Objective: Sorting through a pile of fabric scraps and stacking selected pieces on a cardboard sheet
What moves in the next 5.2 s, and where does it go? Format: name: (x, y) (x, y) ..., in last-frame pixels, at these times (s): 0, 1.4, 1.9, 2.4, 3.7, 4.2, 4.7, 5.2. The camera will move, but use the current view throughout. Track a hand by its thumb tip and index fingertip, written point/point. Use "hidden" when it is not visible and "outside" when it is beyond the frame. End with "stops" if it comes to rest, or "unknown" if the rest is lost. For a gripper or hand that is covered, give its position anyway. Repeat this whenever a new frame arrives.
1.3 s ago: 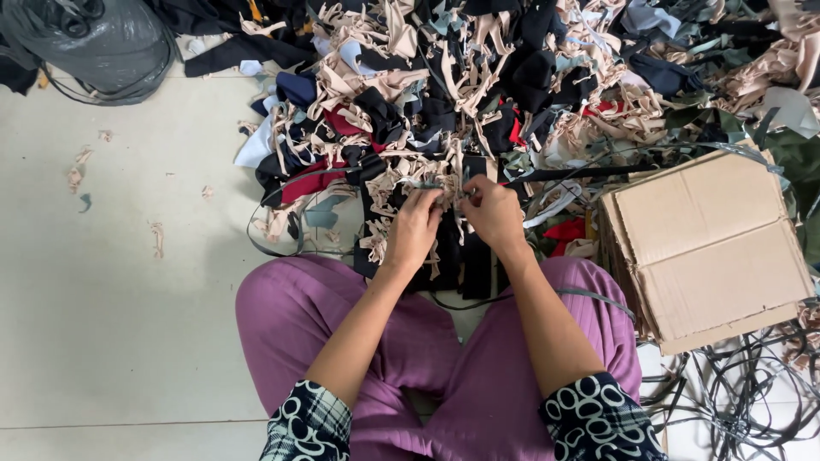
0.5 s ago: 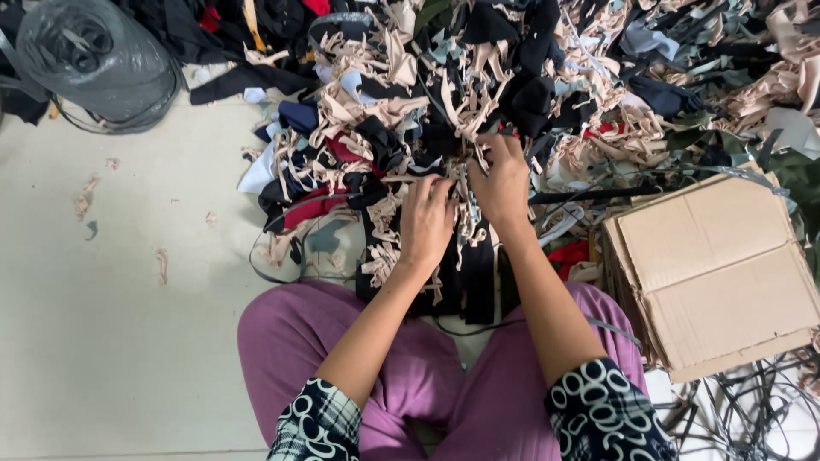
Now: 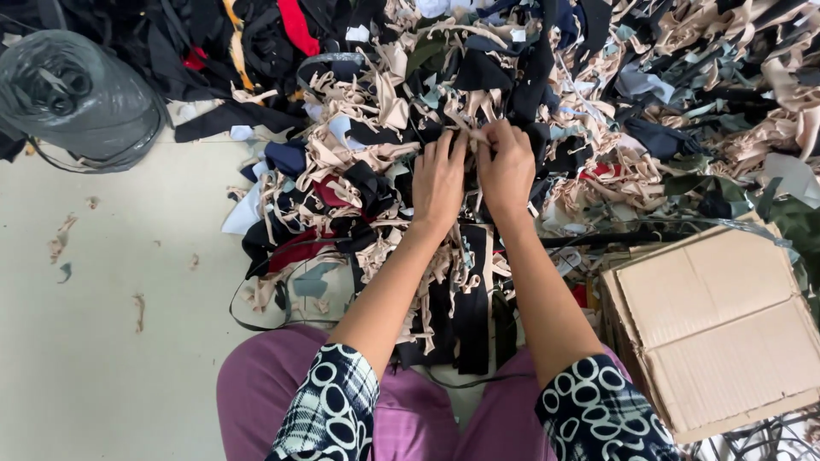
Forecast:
bunch of beige fabric strips: (471, 125) (421, 321) (422, 321) (413, 316) (432, 320) (440, 315) (443, 314) (441, 328)
left hand: (456, 166)/(463, 137) (384, 342)/(392, 295) (403, 333)/(402, 306) (391, 334)/(407, 319) (413, 365)/(426, 329) (428, 360)/(437, 345) (441, 367)/(441, 340) (377, 315)/(358, 293)
right hand: (475, 139)/(485, 137) (460, 308)/(453, 281) (447, 324)/(446, 304) (432, 334)/(429, 333) (475, 353)/(484, 346) (460, 350)/(467, 344) (470, 325)/(486, 315) (488, 314)/(497, 305)

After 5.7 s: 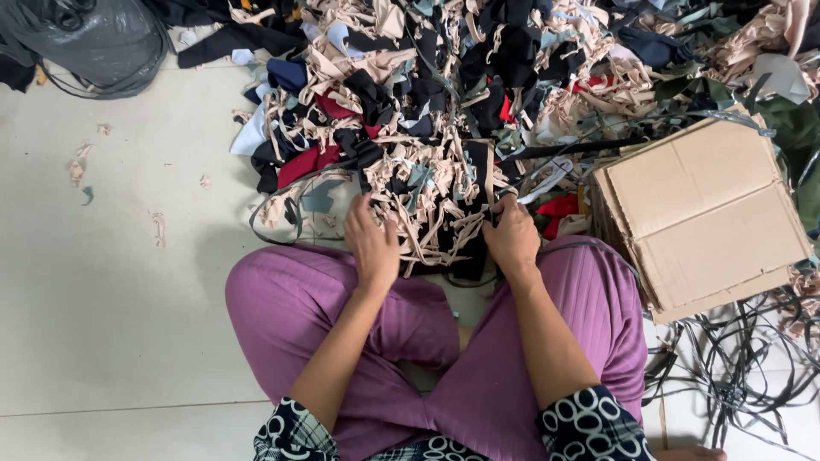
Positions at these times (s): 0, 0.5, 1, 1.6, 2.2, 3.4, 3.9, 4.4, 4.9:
long black fabric piece: (515, 54) (515, 54) (515, 54) (524, 44) (506, 60) (415, 130) (393, 196) (376, 192) (374, 183)
left hand: (390, 214)/(369, 189) (444, 239)/(441, 207) (452, 194)/(445, 172) (507, 76)/(512, 57) (504, 78)/(493, 94) (383, 139)/(425, 177) (390, 168)/(392, 157) (397, 165)/(388, 116) (394, 144)/(397, 133)
right hand: (488, 226)/(498, 214) (477, 221)/(470, 204) (491, 179)/(486, 171) (515, 83)/(523, 66) (505, 90)/(512, 87) (422, 182)/(409, 184) (379, 275)/(375, 272) (387, 268)/(384, 266) (386, 263)/(379, 258)

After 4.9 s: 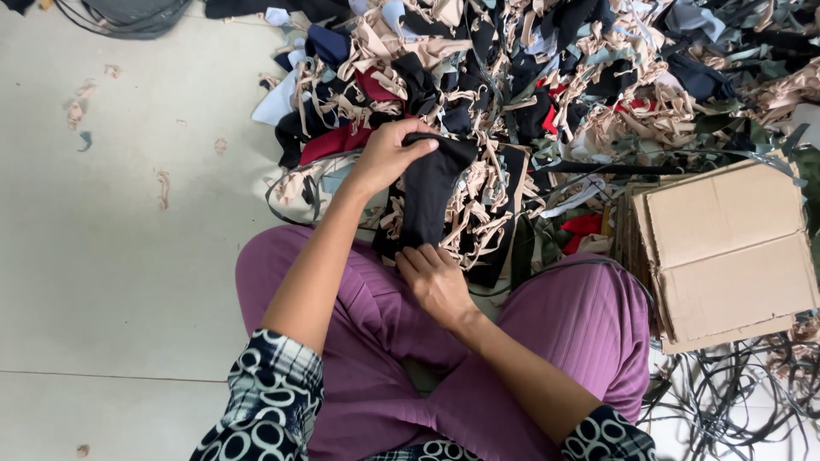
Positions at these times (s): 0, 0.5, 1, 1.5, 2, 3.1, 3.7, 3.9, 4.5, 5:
long black fabric piece: (429, 190) (420, 180) (415, 170) (421, 167) (464, 168) stops
triangular black fabric piece: outside outside outside outside outside (532, 1) (484, 192) (463, 203) (476, 293) (459, 180)
left hand: (434, 143)/(438, 131) (406, 139)/(403, 121) (403, 137)/(402, 129) (404, 139)/(401, 133) (524, 44)/(516, 39) outside (473, 178)/(475, 163) (456, 188)/(454, 179) (455, 301)/(459, 293) (442, 146)/(440, 137)
right hand: (407, 266)/(399, 259) (447, 142)/(456, 127) (444, 148)/(454, 140) (443, 149)/(452, 143) (552, 50)/(560, 44) outside (515, 200)/(524, 184) (492, 206)/(493, 196) (500, 307)/(485, 305) (502, 155)/(492, 137)

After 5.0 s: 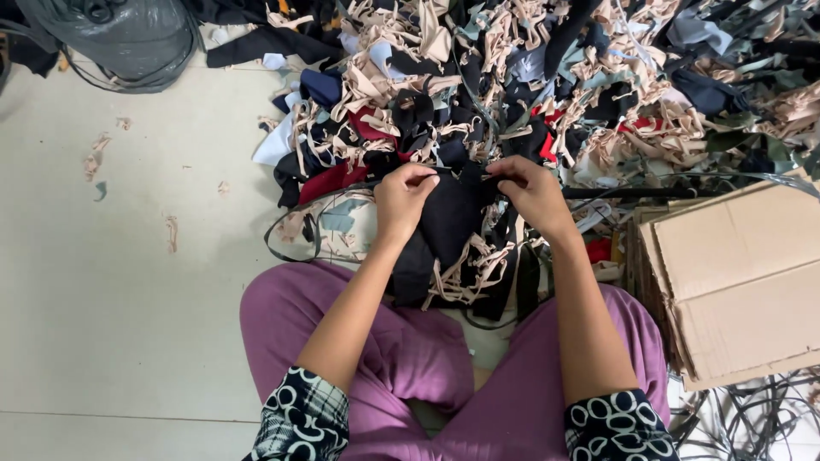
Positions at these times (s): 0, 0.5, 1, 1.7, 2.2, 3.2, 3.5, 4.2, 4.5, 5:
triangular black fabric piece: (454, 211) (458, 205) (457, 205) (458, 292) (452, 226) (455, 207) (453, 222) (451, 242) (473, 223) (473, 223)
left hand: (435, 177)/(433, 168) (430, 171)/(425, 167) (436, 177)/(433, 174) (443, 265)/(445, 269) (429, 194)/(426, 194) (451, 251)/(447, 225) (443, 277)/(448, 257) (435, 282)/(442, 269) (439, 252)/(448, 214) (441, 255)/(448, 218)
right hand: (497, 185)/(485, 167) (494, 174)/(498, 156) (494, 175)/(490, 165) (483, 291)/(473, 288) (471, 208)/(464, 196) (462, 254)/(462, 234) (456, 278)/(460, 259) (449, 286)/(450, 279) (450, 255)/(453, 218) (450, 255)/(452, 218)

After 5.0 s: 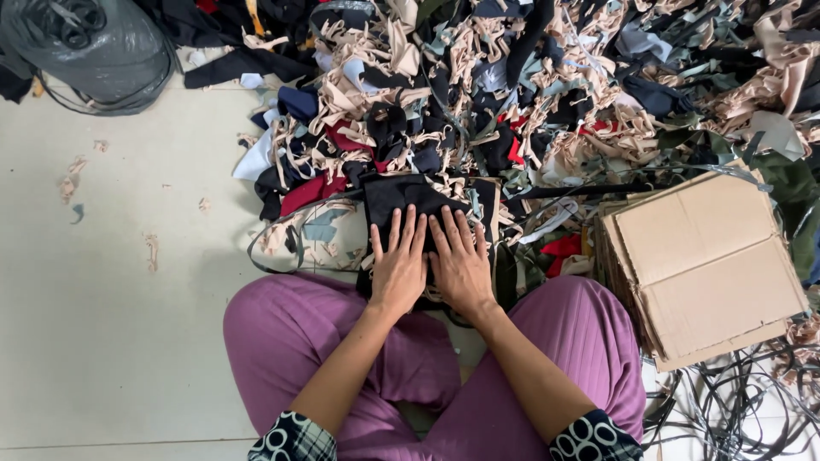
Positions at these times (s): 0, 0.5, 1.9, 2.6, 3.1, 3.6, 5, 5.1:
small black fabric piece: (495, 150) (495, 150) (517, 127) (513, 193) (469, 272) (469, 248) (473, 213) (471, 214)
left hand: (422, 254)/(426, 217) (481, 167)/(481, 143) (504, 120)/(490, 113) (480, 174)/(474, 172) (440, 268)/(433, 266) (454, 220)/(450, 208) (454, 222)/(454, 190) (454, 226)/(452, 190)
right hand: (430, 254)/(430, 218) (504, 158)/(512, 140) (516, 122)/(527, 111) (518, 185)/(519, 170) (468, 237)/(463, 219) (473, 230)/(476, 208) (460, 218)/(459, 192) (459, 217)/(457, 193)

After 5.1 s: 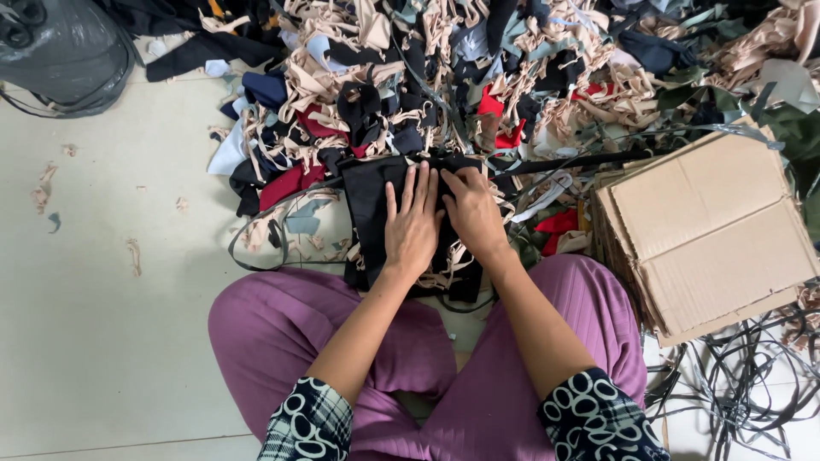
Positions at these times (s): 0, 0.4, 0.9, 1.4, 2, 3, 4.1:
red fabric strip: (497, 115) (497, 115) (497, 115) (499, 102) (567, 43) (485, 100) (541, 119)
left hand: (440, 208)/(436, 171) (441, 213)/(435, 173) (459, 168)/(451, 140) (479, 121)/(472, 97) (537, 87)/(527, 23) (457, 110)/(456, 105) (487, 137)/(488, 114)
right hand: (446, 198)/(443, 172) (446, 200)/(443, 174) (486, 132)/(482, 123) (499, 96)/(505, 88) (576, 34)/(581, 24) (539, 109)/(538, 95) (631, 92)/(628, 20)

